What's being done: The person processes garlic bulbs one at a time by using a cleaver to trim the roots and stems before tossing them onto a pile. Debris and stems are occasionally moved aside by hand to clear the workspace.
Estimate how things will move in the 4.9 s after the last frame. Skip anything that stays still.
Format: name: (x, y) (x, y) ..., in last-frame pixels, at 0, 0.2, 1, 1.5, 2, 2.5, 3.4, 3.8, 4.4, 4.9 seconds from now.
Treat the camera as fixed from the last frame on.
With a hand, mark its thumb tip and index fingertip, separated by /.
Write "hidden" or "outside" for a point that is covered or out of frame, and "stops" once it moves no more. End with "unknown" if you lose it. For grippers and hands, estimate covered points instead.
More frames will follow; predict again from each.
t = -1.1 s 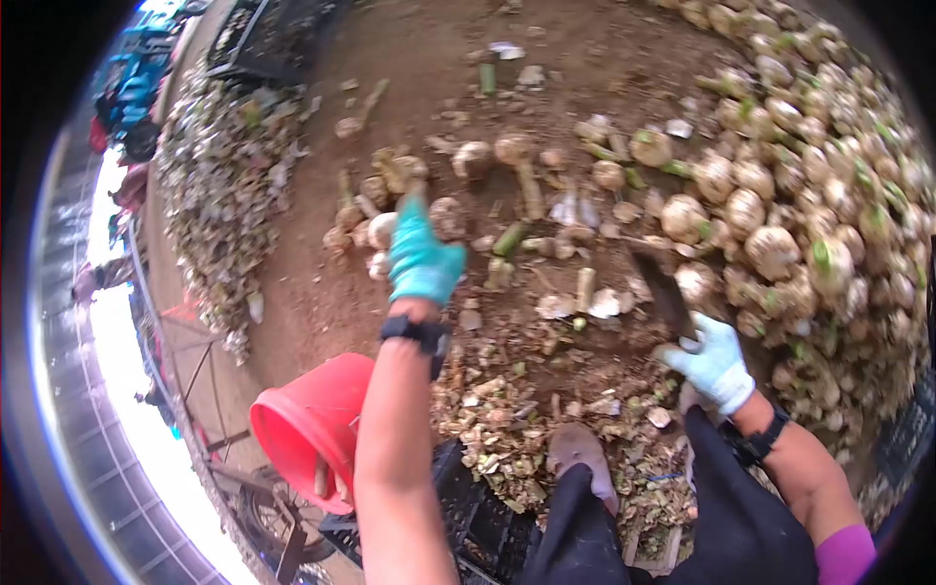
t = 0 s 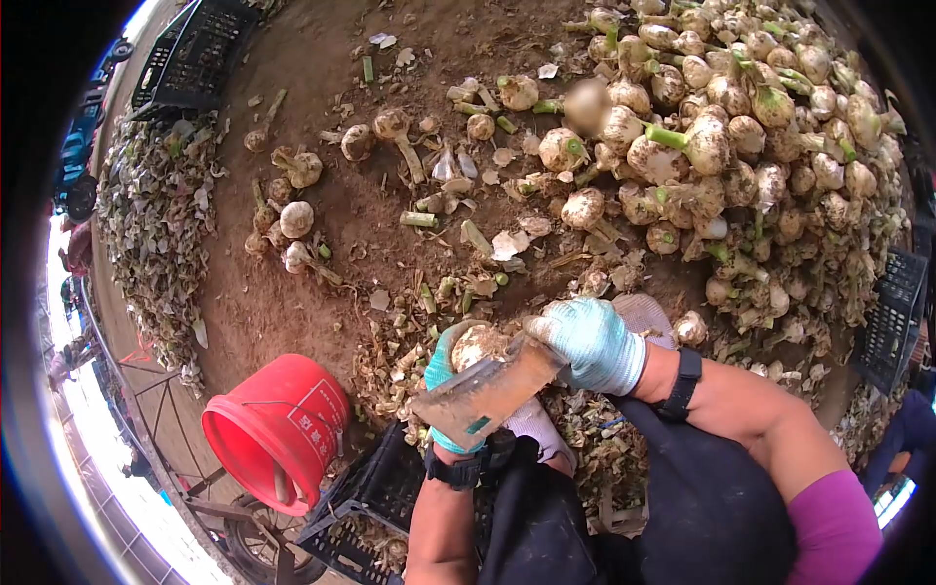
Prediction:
cleaver: (490, 389) (518, 267) (514, 270) (548, 212) (495, 229) (479, 399) (496, 395) (537, 248) (488, 319) (551, 209)
garlic bulb: (480, 348) (502, 413) (459, 356) hidden hidden hidden hidden hidden hidden hidden
garlic bulb: (358, 142) (358, 142) (358, 142) (358, 142) (416, 224) (495, 332) (508, 330) (549, 391) (493, 357) hidden
left hand: (482, 356)/(469, 321) (500, 400)/(479, 345) (469, 345)/(464, 331) (354, 171)/(342, 120) (433, 236)/(407, 207) (516, 340)/(491, 299) (535, 335)/(511, 300) (554, 392)/(553, 346) (499, 344)/(490, 324) (428, 148)/(398, 143)
right hand: (547, 351)/(533, 332) (560, 302)/(558, 291) (564, 303)/(556, 283) (557, 276)/(571, 258) (541, 268)/(545, 243) (561, 361)/(545, 332) (575, 366)/(553, 328) (582, 281)/(582, 268) (557, 319)/(549, 303) (566, 272)/(579, 259)

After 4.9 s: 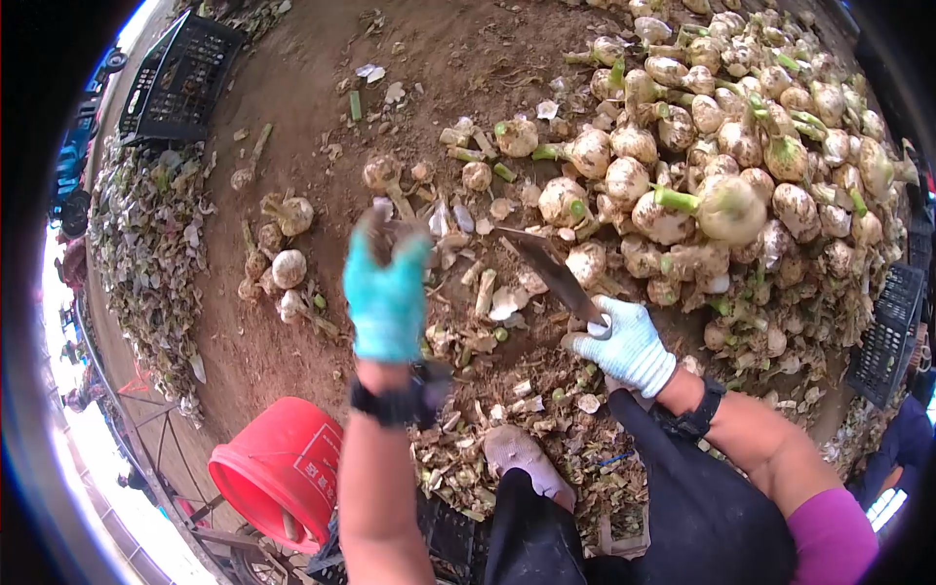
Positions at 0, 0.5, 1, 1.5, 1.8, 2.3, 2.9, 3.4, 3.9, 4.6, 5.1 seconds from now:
cleaver: (553, 273) (516, 272) (485, 459) (527, 287) (504, 329) (506, 376) (582, 275) (591, 268) (561, 294) (447, 126) (445, 133)
garlic bulb with long stem: (382, 174) (428, 243) (484, 407) (483, 451) (502, 423) (470, 425) (749, 184) hidden hidden hidden hidden
loose garlic cloves: (449, 218) (449, 218) (449, 218) (449, 218) (449, 218) (449, 218) (449, 218) (395, 202) (349, 572) hidden hidden
bunch of untrimmed garlic bulbs: (281, 259) (281, 259) (281, 259) (281, 259) (281, 259) (281, 259) (281, 259) (281, 259) (281, 259) (286, 264) (363, 265)
left hand: (424, 227)/(391, 208) (440, 256)/(427, 226) (460, 419)/(472, 385) (523, 470)/(483, 412) (449, 426)/(443, 376) (433, 411)/(452, 379) (497, 260)/(493, 223) (437, 231)/(412, 195) (356, 579)/(338, 560) (253, 261)/(222, 270) (344, 307)/(332, 275)
right hand: (567, 342)/(580, 324) (565, 321)/(576, 298) (552, 417)/(549, 403) (553, 360)/(566, 346) (516, 441)/(515, 402) (549, 400)/(545, 372) (585, 336)/(598, 321) (586, 334)/(599, 323) (561, 359)/(566, 341) (443, 182)/(454, 181) (444, 189)/(457, 180)

